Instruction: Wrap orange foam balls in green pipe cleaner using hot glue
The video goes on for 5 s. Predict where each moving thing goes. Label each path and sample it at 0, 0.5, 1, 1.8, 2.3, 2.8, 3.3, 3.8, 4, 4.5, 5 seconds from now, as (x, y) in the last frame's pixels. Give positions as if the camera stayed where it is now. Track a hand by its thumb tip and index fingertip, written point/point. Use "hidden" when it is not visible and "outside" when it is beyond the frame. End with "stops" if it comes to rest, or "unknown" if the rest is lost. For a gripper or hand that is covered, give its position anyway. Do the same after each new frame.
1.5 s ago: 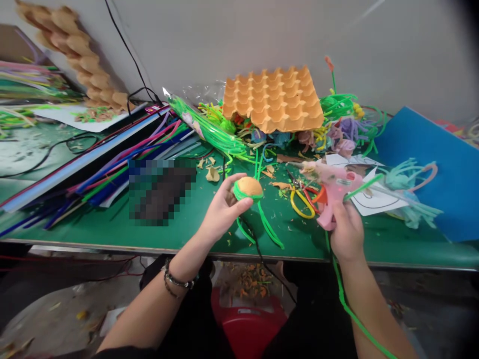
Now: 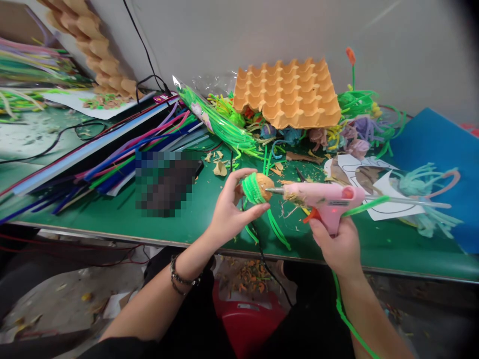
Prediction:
orange ball partly wrapped in green: (257, 188) (254, 187) (255, 188) (263, 206) (265, 208) (264, 210) (264, 210) (262, 210) (262, 210) (264, 201) (262, 197)
pink hot glue gun: (327, 198) (330, 201) (329, 211) (341, 212) (337, 211) (337, 210) (337, 209) (336, 208) stops
long green pipe cleaner: (338, 284) (339, 300) (338, 303) (338, 305) (338, 302) stops
left hand: (273, 205)/(256, 174) (263, 198)/(246, 168) (262, 201)/(251, 170) (264, 213)/(262, 197) (261, 210)/(264, 199) (261, 209)/(264, 204) (262, 211)/(260, 203) (266, 215)/(255, 200) (269, 218)/(255, 199) (280, 234)/(271, 177) (269, 210)/(272, 181)
right hand: (309, 217)/(312, 226) (307, 219)/(314, 232) (298, 219)/(309, 224) (312, 219)/(325, 240) (312, 222)/(327, 245) (316, 222)/(329, 245) (317, 222)/(327, 242) (318, 223)/(328, 242) (319, 223)/(325, 241) (319, 220)/(325, 235) (307, 218)/(319, 232)

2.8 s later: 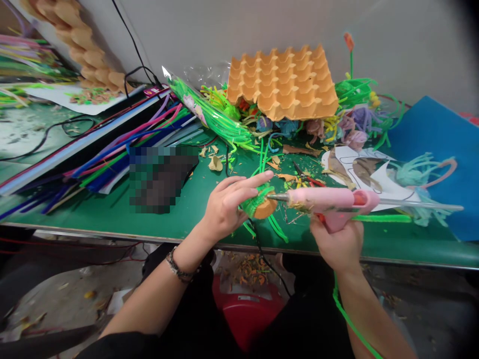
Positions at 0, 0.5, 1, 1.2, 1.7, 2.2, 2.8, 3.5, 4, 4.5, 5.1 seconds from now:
orange ball partly wrapped in green: (260, 203) (260, 203) (257, 203) (257, 203) (259, 194) (257, 190) stops
left hand: (257, 203)/(259, 197) (258, 205)/(254, 196) (262, 209)/(250, 193) (265, 211)/(249, 192) (276, 227)/(265, 170) (265, 203)/(266, 173) (269, 204)/(260, 176) (264, 202)/(255, 175) (265, 203)/(257, 176) (261, 199)/(259, 171) (255, 196)/(260, 171)
right hand: (313, 214)/(325, 236) (314, 214)/(324, 234) (315, 215)/(325, 233) (316, 215)/(322, 233) (315, 212)/(322, 227) (304, 210)/(316, 224) (313, 212)/(323, 228) (311, 211)/(318, 224) (312, 211)/(320, 226) (316, 212)/(325, 227) (309, 210)/(318, 223)

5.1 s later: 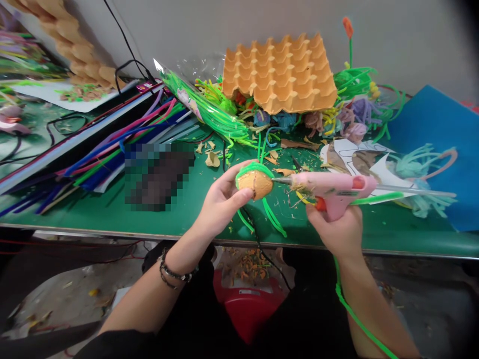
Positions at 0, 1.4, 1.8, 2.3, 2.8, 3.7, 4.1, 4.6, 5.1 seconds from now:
pink hot glue gun: (334, 186) (333, 189) (331, 188) (328, 189) (328, 190) (320, 196) (318, 197) (317, 198) (314, 198)
left hand: (252, 191)/(257, 165) (249, 179)/(246, 161) (246, 177)/(246, 161) (247, 177)/(248, 162) (246, 173)/(248, 164) (246, 172)/(242, 157) (247, 174)/(238, 156) (247, 176)/(239, 166) (245, 176)/(238, 169)
right hand: (308, 204)/(317, 216) (316, 206)/(328, 224) (316, 207)/(327, 223) (308, 207)/(316, 219) (312, 209)/(317, 219) (309, 210)/(312, 213) (306, 211)/(312, 222) (298, 210)/(315, 228) (302, 209)/(307, 213)

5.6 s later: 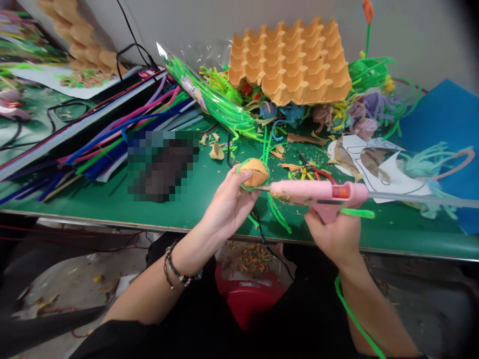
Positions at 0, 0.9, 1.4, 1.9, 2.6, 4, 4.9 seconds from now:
orange ball partly wrapped in green: (253, 174) (248, 169) (259, 176) (261, 174) (260, 176) (275, 192) (277, 192)
pink hot glue gun: (323, 194) (354, 170) (349, 168) (345, 161) (346, 165) stops
long green pipe cleaner: (337, 281) (348, 276) (340, 268) (339, 264) (364, 245) (356, 236) (355, 240)
left hand: (253, 169)/(247, 164) (250, 167)/(236, 156) (268, 190)/(247, 154) (270, 189)/(248, 154) (266, 190)/(253, 156) (278, 203)/(280, 176) (278, 203)/(283, 178)
right hand: (311, 206)/(313, 210) (337, 181)/(351, 174) (339, 182)/(350, 178) (334, 179)/(350, 169) (322, 200)/(310, 192) (292, 195)/(302, 201) (291, 198)/(296, 201)

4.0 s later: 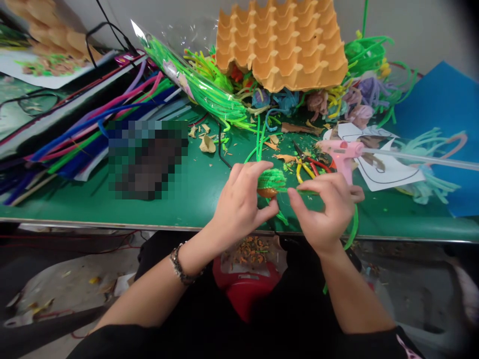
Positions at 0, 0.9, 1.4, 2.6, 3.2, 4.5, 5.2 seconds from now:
orange ball partly wrapped in green: (269, 183) (272, 184) (276, 186) (273, 188) (275, 188) (282, 189) (278, 191)
long green pipe cleaner: (354, 225) (353, 229) (352, 228) (349, 235) (333, 291) (330, 287) (323, 268)
left hand: (273, 195)/(275, 167) (273, 195)/(277, 168) (277, 197)/(282, 171) (276, 203)/(271, 166) (276, 203)/(274, 168) (274, 197)/(290, 186) (280, 208)/(277, 169)
right hand: (288, 186)/(298, 192) (286, 189)/(292, 192) (288, 190)/(293, 195) (293, 194)/(296, 188) (298, 193)/(294, 193) (292, 196)/(297, 204) (305, 197)/(298, 195)

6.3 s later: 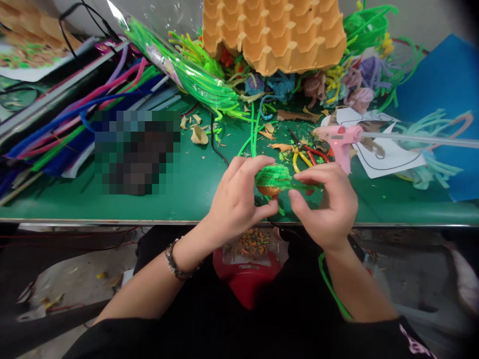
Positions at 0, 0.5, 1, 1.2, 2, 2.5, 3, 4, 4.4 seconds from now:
long green pipe cleaner: (322, 261) (321, 262) (323, 264) (323, 266) (321, 258) (320, 260) (320, 255) (316, 256) (313, 255)
left hand: (272, 195)/(279, 161) (274, 192)/(281, 168) (274, 192)/(289, 180) (275, 192)/(286, 176) (270, 188)/(258, 152) (274, 198)/(273, 160) (268, 192)/(268, 160) (269, 190)/(276, 165) (269, 188)/(273, 166)
right hand: (289, 188)/(292, 180) (288, 186)/(292, 183) (289, 187)/(290, 181) (287, 187)/(288, 181) (336, 183)/(321, 201) (318, 185)/(312, 191) (304, 184)/(299, 186) (293, 183)/(280, 179) (293, 187)/(279, 181)

